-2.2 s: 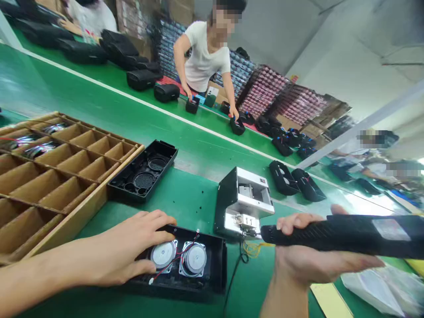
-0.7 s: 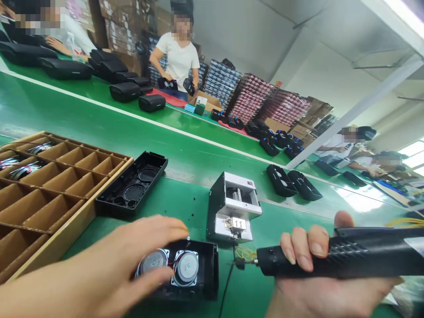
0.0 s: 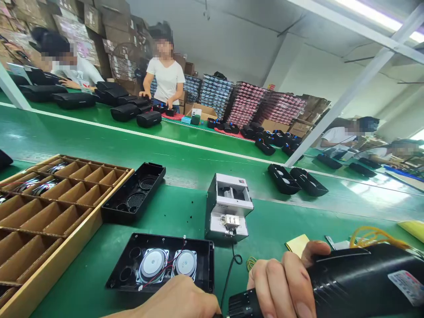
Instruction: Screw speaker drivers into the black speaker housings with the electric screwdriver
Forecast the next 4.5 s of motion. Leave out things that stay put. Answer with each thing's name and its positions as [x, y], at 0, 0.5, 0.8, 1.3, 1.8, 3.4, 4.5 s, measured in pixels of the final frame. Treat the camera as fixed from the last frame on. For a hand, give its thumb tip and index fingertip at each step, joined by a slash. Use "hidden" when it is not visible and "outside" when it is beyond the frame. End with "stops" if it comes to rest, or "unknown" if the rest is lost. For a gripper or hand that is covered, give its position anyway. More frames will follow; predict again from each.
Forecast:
black electric screwdriver: [338, 287] [320, 209] [287, 201] [282, 201] [283, 201] [285, 200] hidden
left hand: outside [152, 246]/[163, 243] [144, 268]/[161, 249] [141, 271]/[160, 254] [142, 269]/[160, 251] [140, 272]/[159, 250] [145, 281]/[161, 253]
right hand: outside/[328, 252] [355, 232]/[299, 189] [306, 217]/[269, 188] [303, 217]/[267, 191] [305, 217]/[268, 188] [310, 215]/[270, 189] unknown

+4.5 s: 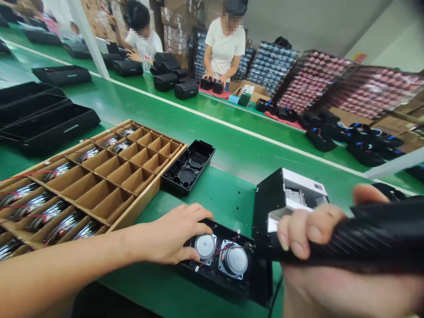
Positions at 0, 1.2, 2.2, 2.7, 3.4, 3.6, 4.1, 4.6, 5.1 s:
black electric screwdriver: hidden [283, 189] [249, 201] outside outside [399, 226] [287, 196] [267, 195] [253, 191]
left hand: [197, 259]/[212, 237] [200, 252]/[211, 236] [199, 252]/[211, 237] [199, 251]/[213, 237] [169, 271]/[210, 247] [161, 275]/[208, 251] [181, 287]/[205, 244] [207, 271]/[209, 225] [205, 268]/[205, 229]

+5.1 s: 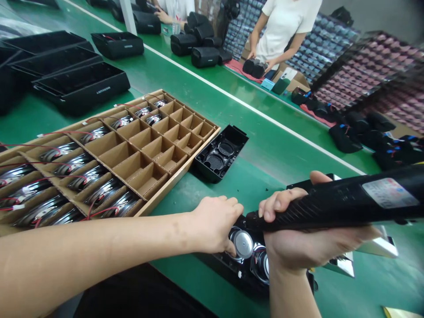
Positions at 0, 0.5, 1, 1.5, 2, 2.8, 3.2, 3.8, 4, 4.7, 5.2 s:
black electric screwdriver: [341, 202] [334, 199] [328, 196] [310, 200] [408, 237] outside outside outside outside outside outside
left hand: [232, 260]/[233, 221] [232, 258]/[233, 220] [234, 258]/[235, 218] [233, 259]/[235, 216] [233, 258]/[240, 209] [244, 285]/[276, 267] [234, 269]/[269, 260] [232, 274]/[264, 258] [232, 275]/[262, 257] [239, 277]/[263, 257] [241, 278]/[263, 257]
right hand: [411, 233]/[310, 175] [400, 228]/[305, 173] [374, 229]/[287, 178] [351, 231]/[275, 186] unknown

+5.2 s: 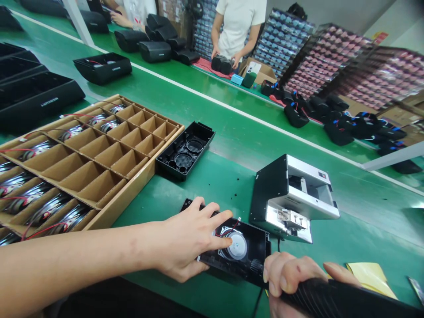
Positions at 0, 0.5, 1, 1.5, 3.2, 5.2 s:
black electric screwdriver: [344, 302] outside outside outside [328, 288] outside
left hand: [207, 267]/[229, 242] [205, 265]/[229, 243] [205, 267]/[230, 244] [203, 270]/[232, 244] [197, 263]/[230, 241] [186, 262]/[216, 228]

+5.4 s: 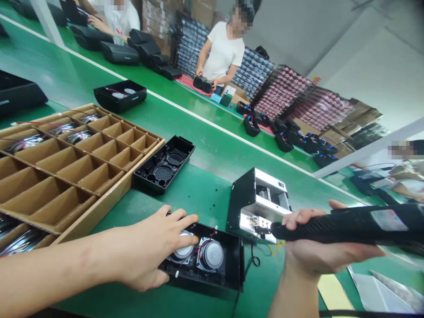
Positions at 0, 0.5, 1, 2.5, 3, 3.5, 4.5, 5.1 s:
black electric screwdriver: [354, 226] [356, 237] [302, 276] [231, 267] [342, 267] [362, 228] [366, 234] [378, 280]
left hand: [164, 280]/[194, 240] [162, 279]/[195, 242] [161, 281]/[195, 241] [162, 289]/[192, 245] [155, 280]/[196, 240] [132, 281]/[187, 238] [140, 268]/[186, 241] [143, 276]/[186, 241]
right hand: [376, 231]/[317, 198] [416, 278]/[327, 206] [336, 284]/[303, 254] [226, 250]/[203, 285] [361, 273]/[306, 244] [406, 264]/[327, 205] [417, 274]/[329, 208] outside/[387, 235]

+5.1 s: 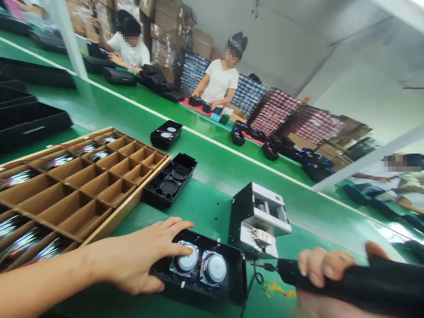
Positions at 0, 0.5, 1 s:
black electric screwdriver: [361, 283] [234, 247] [213, 236]
left hand: [152, 287]/[192, 253] [161, 291]/[192, 255] [163, 290]/[189, 256]
right hand: outside/[365, 241] [251, 254]/[227, 214] [236, 245]/[203, 210]

